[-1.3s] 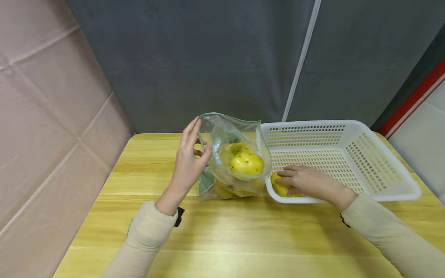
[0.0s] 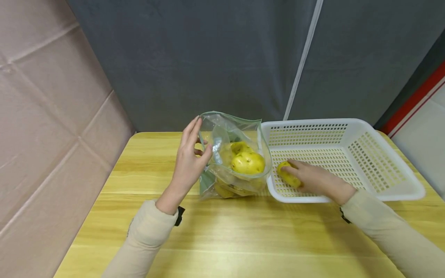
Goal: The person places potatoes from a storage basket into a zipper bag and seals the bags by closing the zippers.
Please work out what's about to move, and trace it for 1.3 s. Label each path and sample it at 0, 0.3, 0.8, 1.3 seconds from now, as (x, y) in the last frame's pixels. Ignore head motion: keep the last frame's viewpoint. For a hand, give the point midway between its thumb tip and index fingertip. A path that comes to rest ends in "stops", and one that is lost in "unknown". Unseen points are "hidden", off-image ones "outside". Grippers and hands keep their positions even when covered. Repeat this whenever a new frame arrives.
large yellow potato: (291, 175) (292, 173) (295, 158) hidden
right hand: (292, 180) (294, 179) (296, 165) unknown

